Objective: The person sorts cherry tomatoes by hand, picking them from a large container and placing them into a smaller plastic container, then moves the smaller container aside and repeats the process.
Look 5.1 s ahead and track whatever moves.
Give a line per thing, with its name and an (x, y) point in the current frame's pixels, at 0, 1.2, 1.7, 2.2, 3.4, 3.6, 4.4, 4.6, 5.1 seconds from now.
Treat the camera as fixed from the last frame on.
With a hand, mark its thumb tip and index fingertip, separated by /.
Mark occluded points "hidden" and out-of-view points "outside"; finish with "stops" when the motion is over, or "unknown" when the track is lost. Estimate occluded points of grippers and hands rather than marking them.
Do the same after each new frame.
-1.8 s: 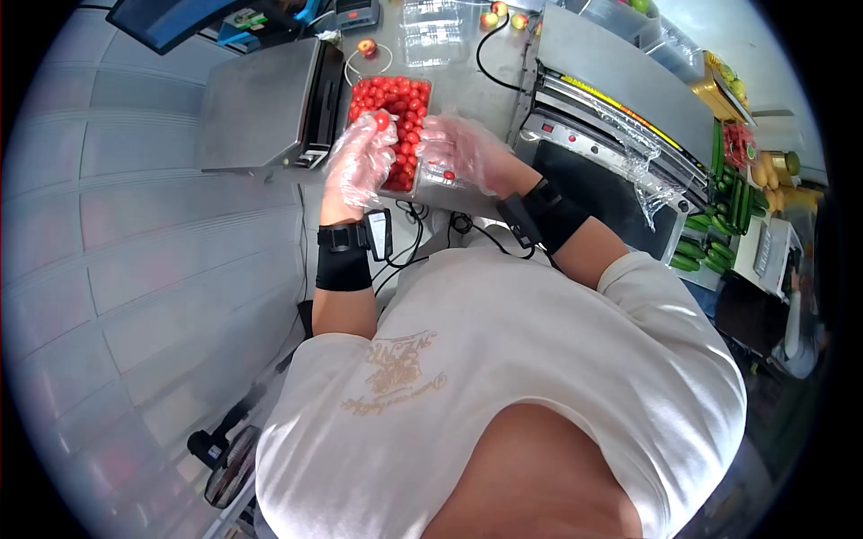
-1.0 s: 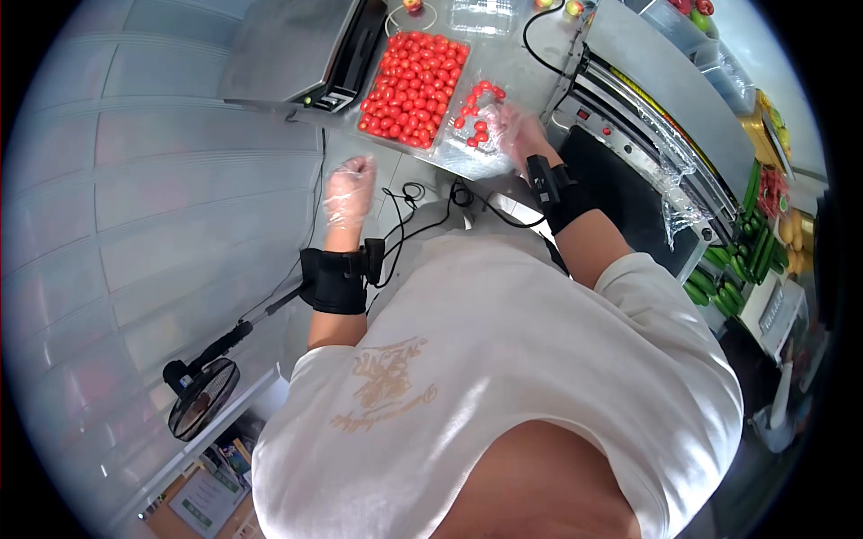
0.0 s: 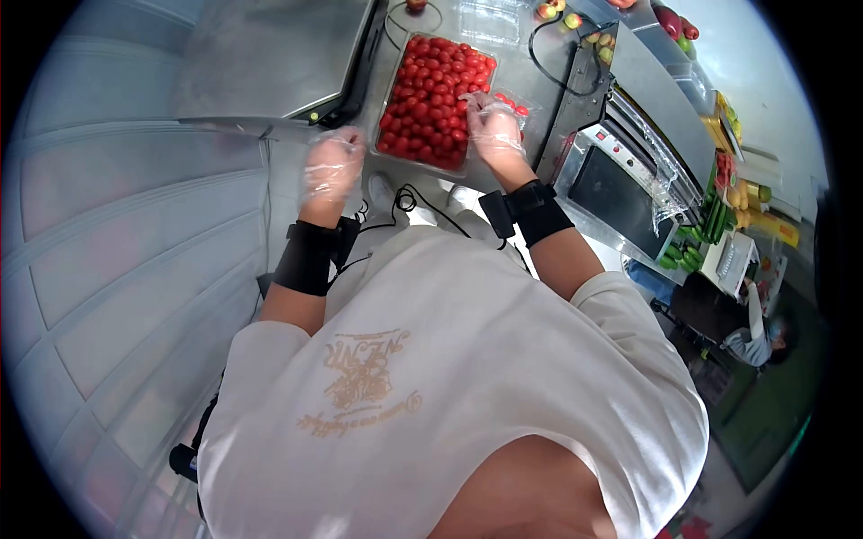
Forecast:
handful of red cherry tomatoes: hidden hidden hidden hidden (484, 101) (489, 107) (508, 112) (505, 117) hidden
left hand: (362, 137)/(359, 134) (457, 118)/(457, 114) (463, 120)/(467, 109) (465, 114)/(466, 105) (435, 100)/(431, 91) (433, 101)/(430, 91) (438, 108)/(434, 97) (444, 111)/(441, 100) (445, 112)/(439, 101)
right hand: (466, 102)/(472, 96) (472, 108)/(472, 89) (466, 105)/(469, 95) (469, 109)/(464, 103) (479, 92)/(474, 99) (494, 88)/(485, 86) (512, 100)/(506, 104) (504, 117)/(503, 110) (527, 111)/(527, 116)

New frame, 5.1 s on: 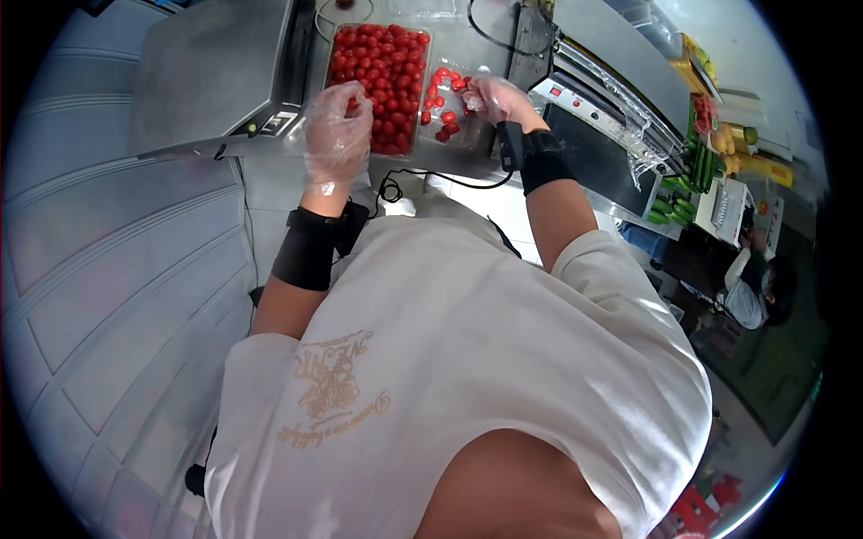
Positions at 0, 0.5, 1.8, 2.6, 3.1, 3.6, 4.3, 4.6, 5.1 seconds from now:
handful of red cherry tomatoes: (352, 108) (414, 123) hidden hidden hidden hidden hidden hidden hidden
left hand: (366, 96)/(359, 87) (429, 122)/(427, 124) (356, 100)/(351, 90) (446, 132)/(448, 127) (327, 117)/(325, 117) (349, 121)/(336, 112) (368, 121)/(369, 113) (444, 123)/(448, 111) (358, 118)/(346, 109)
right hand: (472, 80)/(471, 85) (476, 103)/(460, 115) (480, 92)/(477, 96) (453, 118)/(451, 122) (468, 94)/(462, 91) (464, 89)/(454, 87) (438, 99)/(431, 103) (458, 110)/(447, 109) (453, 98)/(453, 99)

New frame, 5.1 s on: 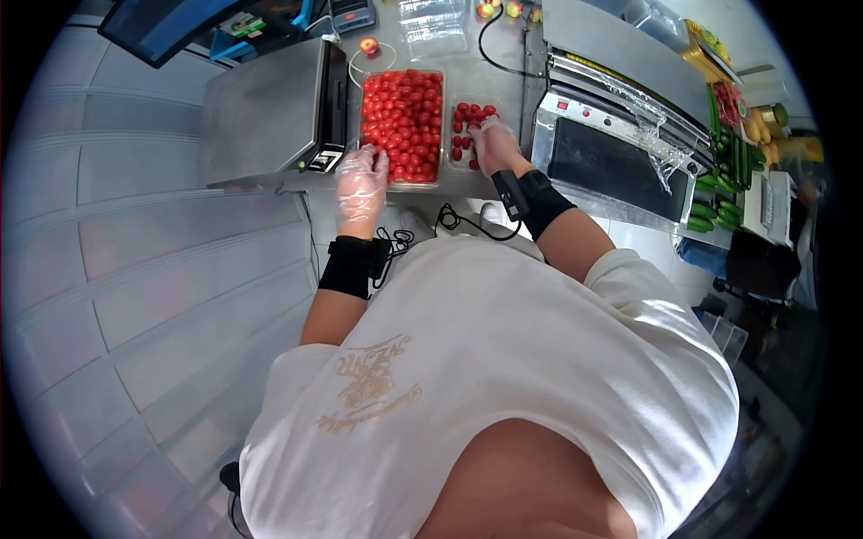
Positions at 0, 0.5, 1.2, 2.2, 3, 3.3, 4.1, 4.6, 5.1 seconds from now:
left hand: (383, 152)/(373, 145) (397, 159)/(396, 144) (393, 143)/(388, 133) (432, 137)/(426, 127) (357, 140)/(354, 140) (366, 112)/(361, 109) (380, 65)/(379, 68) (390, 74)/(392, 75) (394, 69)/(394, 73)
right hand: (474, 128)/(475, 129) (446, 155)/(449, 147) (481, 153)/(480, 152) (454, 119)/(446, 125) (473, 119)/(480, 115) (431, 78)/(437, 71) (406, 80)/(415, 78) (420, 81)/(417, 80) (414, 66)/(408, 67)

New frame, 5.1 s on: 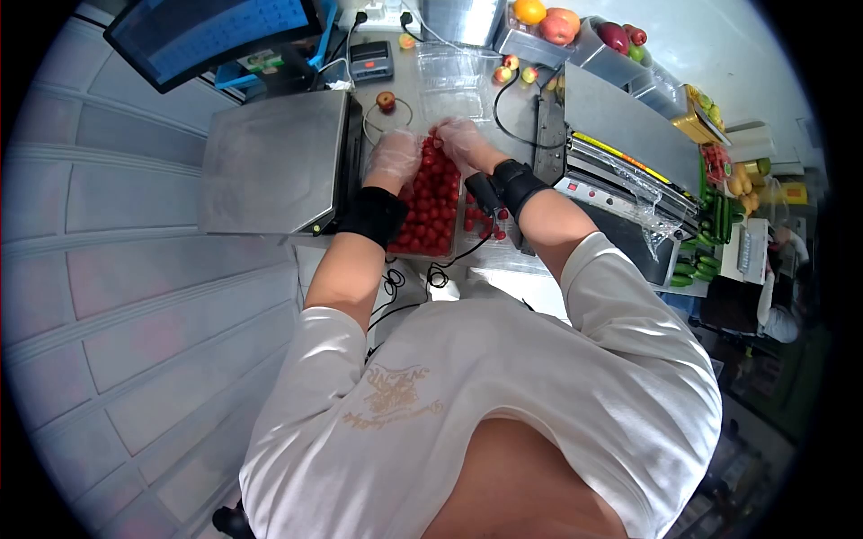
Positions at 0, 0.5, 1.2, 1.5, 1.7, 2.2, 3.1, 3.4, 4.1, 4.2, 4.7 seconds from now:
handful of red cherry tomatoes: (438, 137) (491, 140) (495, 216) hidden hidden hidden hidden hidden hidden hidden hidden
left hand: (418, 137)/(415, 139) (420, 138)/(414, 141) (417, 135)/(413, 137) (415, 131)/(412, 136) (408, 135)/(404, 136) (503, 234)/(504, 224) (382, 226)/(375, 222) (385, 224)/(374, 219) (417, 184)/(396, 166) (421, 175)/(401, 157) (422, 165)/(410, 156)
right hand: (437, 135)/(431, 135) (486, 129)/(478, 131) (490, 223)/(495, 222) (497, 220)/(499, 214) (525, 190)/(517, 186) (499, 200)/(477, 210) (490, 201)/(500, 197) (460, 183)/(472, 171) (428, 174)/(437, 162) (437, 182)/(437, 165) (435, 172)/(435, 163)

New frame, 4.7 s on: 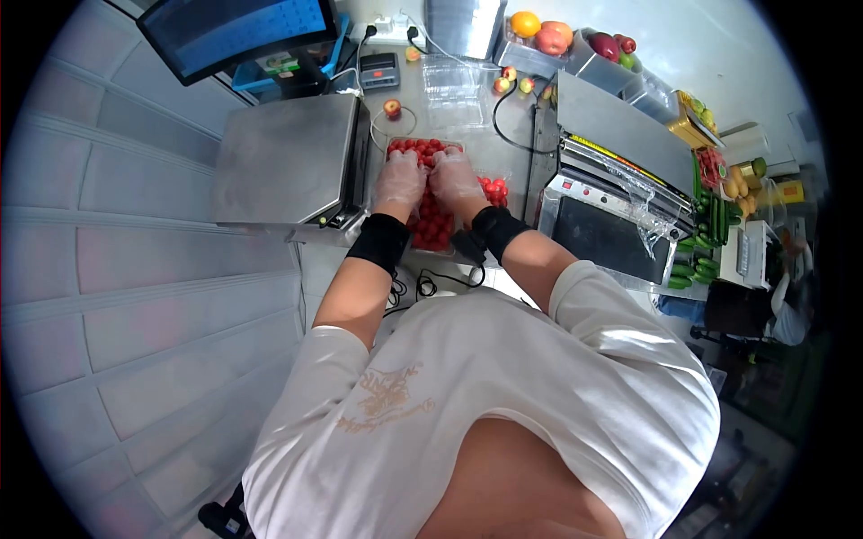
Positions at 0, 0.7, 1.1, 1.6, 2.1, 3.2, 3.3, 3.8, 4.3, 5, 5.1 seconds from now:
left hand: (425, 162)/(414, 155) (416, 161)/(411, 156) (421, 165)/(414, 157) (423, 165)/(414, 155) (425, 169)/(412, 158) (419, 166)/(411, 158) (421, 167)/(412, 159) (419, 164)/(411, 158) (422, 170)/(415, 167) (394, 157)/(405, 171) (406, 163)/(423, 175)
right hand: (437, 170)/(436, 162) (434, 161)/(437, 159) (441, 157)/(443, 157) (440, 154)/(445, 152) (465, 148)/(460, 149) (501, 212)/(506, 213) (503, 213)/(506, 212) (493, 203)/(488, 196) (497, 187)/(491, 192) (496, 183)/(483, 188) (487, 187)/(475, 195)

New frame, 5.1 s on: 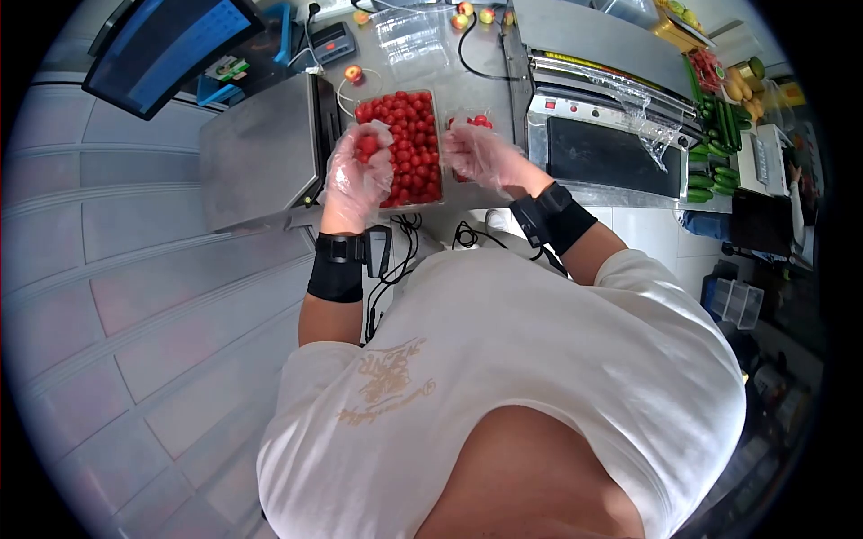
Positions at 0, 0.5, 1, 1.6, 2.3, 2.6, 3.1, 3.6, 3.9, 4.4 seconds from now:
handful of red cherry tomatoes: (367, 146) (471, 162) (424, 183) (475, 159) (478, 151) (478, 149) hidden hidden hidden hidden
left hand: (356, 122)/(378, 129) (486, 158)/(485, 157) (412, 155)/(432, 162) (486, 148)/(479, 160) (493, 159)/(492, 153) (395, 145)/(394, 150) (370, 180)/(360, 172) (375, 183)/(361, 171) (374, 184)/(360, 171) (374, 155)/(365, 145)
right hand: (457, 124)/(447, 135) (482, 144)/(468, 151) (476, 125)/(472, 128) (478, 142)/(472, 145) (474, 142)/(463, 151) (484, 115)/(473, 120) (470, 125)/(466, 134) (420, 135)/(420, 135) (380, 114)/(378, 96) (374, 136)/(378, 122)

